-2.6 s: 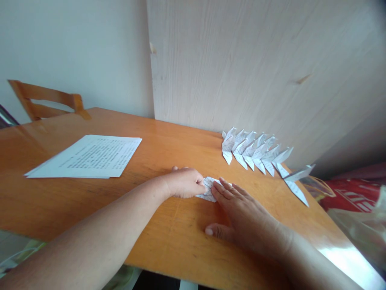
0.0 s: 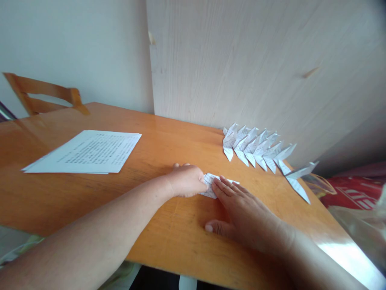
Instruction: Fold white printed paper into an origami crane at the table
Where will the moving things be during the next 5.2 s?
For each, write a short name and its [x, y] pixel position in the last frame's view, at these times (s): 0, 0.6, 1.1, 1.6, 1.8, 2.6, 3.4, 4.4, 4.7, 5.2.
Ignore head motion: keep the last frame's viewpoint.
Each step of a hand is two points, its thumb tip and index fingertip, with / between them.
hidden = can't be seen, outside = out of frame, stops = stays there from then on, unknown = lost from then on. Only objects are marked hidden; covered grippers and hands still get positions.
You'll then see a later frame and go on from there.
left hand: [206, 187]/[196, 193] [207, 185]/[194, 190] [201, 179]/[199, 182] [207, 183]/[212, 183] [208, 187]/[211, 187] [209, 188]/[220, 188] [212, 196]/[220, 191] [216, 202]/[219, 192] stops
right hand: [208, 228]/[212, 183] [209, 228]/[211, 184] [209, 227]/[211, 184] [221, 197]/[209, 185] [225, 191]/[212, 184] [222, 186]/[228, 173] [230, 195]/[219, 192] [227, 203]/[226, 204] [227, 207]/[226, 210] [228, 215]/[223, 215]

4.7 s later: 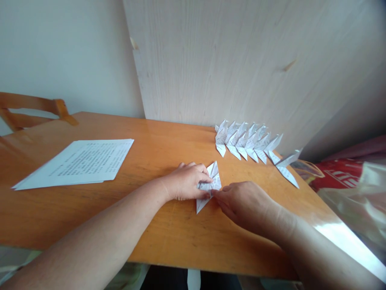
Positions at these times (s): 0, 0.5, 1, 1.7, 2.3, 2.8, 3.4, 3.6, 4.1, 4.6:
left hand: [211, 198]/[214, 187] [211, 200]/[215, 187] [208, 200]/[215, 185] [208, 200]/[214, 185] [208, 200]/[215, 181] [204, 186]/[214, 165] [201, 193]/[212, 172] [201, 194]/[213, 173] [206, 188]/[212, 184] [209, 190]/[201, 172]
right hand: [222, 201]/[222, 203] [223, 207]/[219, 208] [222, 181]/[228, 189] [216, 188]/[225, 193] [219, 185]/[219, 189] [214, 188]/[206, 190] [213, 189]/[204, 191] [219, 182]/[208, 179] [226, 173]/[220, 163] [221, 178]/[216, 159]

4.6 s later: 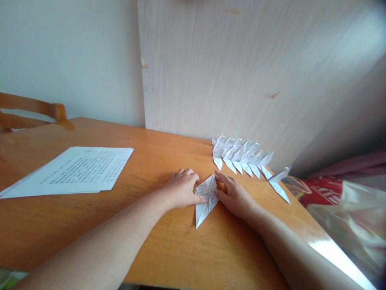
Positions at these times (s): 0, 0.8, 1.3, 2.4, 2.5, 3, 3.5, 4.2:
partly folded white printed paper: [207, 198] [206, 198] [207, 200] [209, 194] stops
left hand: [208, 203]/[200, 184] [206, 203]/[204, 186] [205, 205]/[209, 187] [207, 193]/[206, 188] [206, 189]/[205, 190] [199, 194]/[204, 190] [202, 202]/[201, 199] [205, 199]/[202, 201]
right hand: [218, 191]/[215, 172] [219, 182]/[222, 165] [223, 197]/[210, 177] [224, 196]/[224, 194] [224, 193]/[225, 192] [223, 199]/[217, 198] [217, 204]/[210, 202] [214, 203]/[208, 204]

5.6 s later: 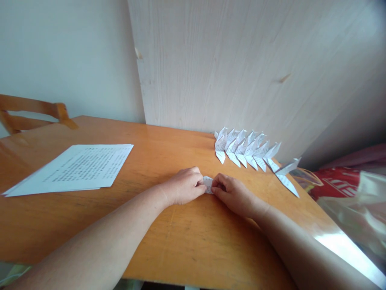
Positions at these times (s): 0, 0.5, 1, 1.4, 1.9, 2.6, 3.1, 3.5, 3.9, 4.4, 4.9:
left hand: [206, 186]/[199, 192] [202, 187]/[198, 191] [201, 189]/[200, 190] [205, 188]/[208, 189] [205, 189]/[209, 189] [206, 190]/[209, 190] [200, 187]/[206, 188] [199, 189]/[194, 192] [197, 192]/[193, 192] [190, 193]/[194, 192] [191, 191]/[193, 192]
right hand: [216, 189]/[215, 191] [216, 189]/[216, 190] [216, 190]/[216, 191] [216, 190]/[214, 189] [220, 191]/[226, 190] [221, 197]/[208, 194] [210, 210]/[205, 198] [207, 213]/[205, 199] [205, 217]/[204, 200] [202, 216]/[201, 200] [194, 226]/[196, 198]

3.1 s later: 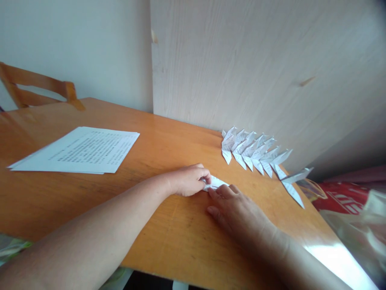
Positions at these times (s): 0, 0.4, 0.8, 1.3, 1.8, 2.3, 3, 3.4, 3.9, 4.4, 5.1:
partly folded white printed paper: [214, 184] [210, 182] [209, 183] [207, 183] [206, 183] [205, 183] [205, 185] [209, 184] [210, 183] [213, 184] [216, 185]
left hand: [204, 184]/[210, 186] [203, 187]/[198, 189] [200, 189]/[196, 189] [193, 189]/[197, 189] [194, 188]/[196, 189] [190, 188]/[197, 187] [196, 188]/[193, 189] [213, 194]/[200, 182] stops
right hand: [212, 209]/[208, 196] [209, 212]/[208, 197] [206, 215]/[207, 198] [204, 214]/[204, 198] [196, 224]/[199, 195] [196, 228]/[199, 194] [215, 198]/[211, 188] [220, 192]/[219, 191] [216, 193]/[219, 189] [222, 195]/[224, 191] [232, 198]/[230, 192]

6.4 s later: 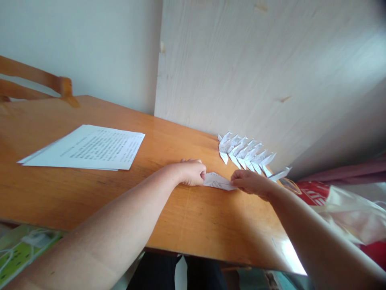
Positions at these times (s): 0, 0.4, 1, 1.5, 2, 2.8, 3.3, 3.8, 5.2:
partly folded white printed paper: [215, 181] [218, 184] [221, 181] [224, 187] [221, 190] stops
left hand: [201, 185]/[203, 183] [201, 182]/[206, 183] [225, 192]/[218, 186] [212, 186]/[219, 191] [215, 193]/[214, 194] [216, 191]/[215, 193] [219, 194]/[214, 193] [217, 186]/[214, 190] [217, 187]/[210, 189]
right hand: [231, 184]/[232, 184] [218, 176]/[216, 174] [226, 181]/[228, 182] [237, 185]/[233, 187] [230, 193]/[225, 196] [227, 198]/[224, 200] [228, 195]/[223, 198] [227, 190]/[228, 195] [224, 191]/[226, 193]

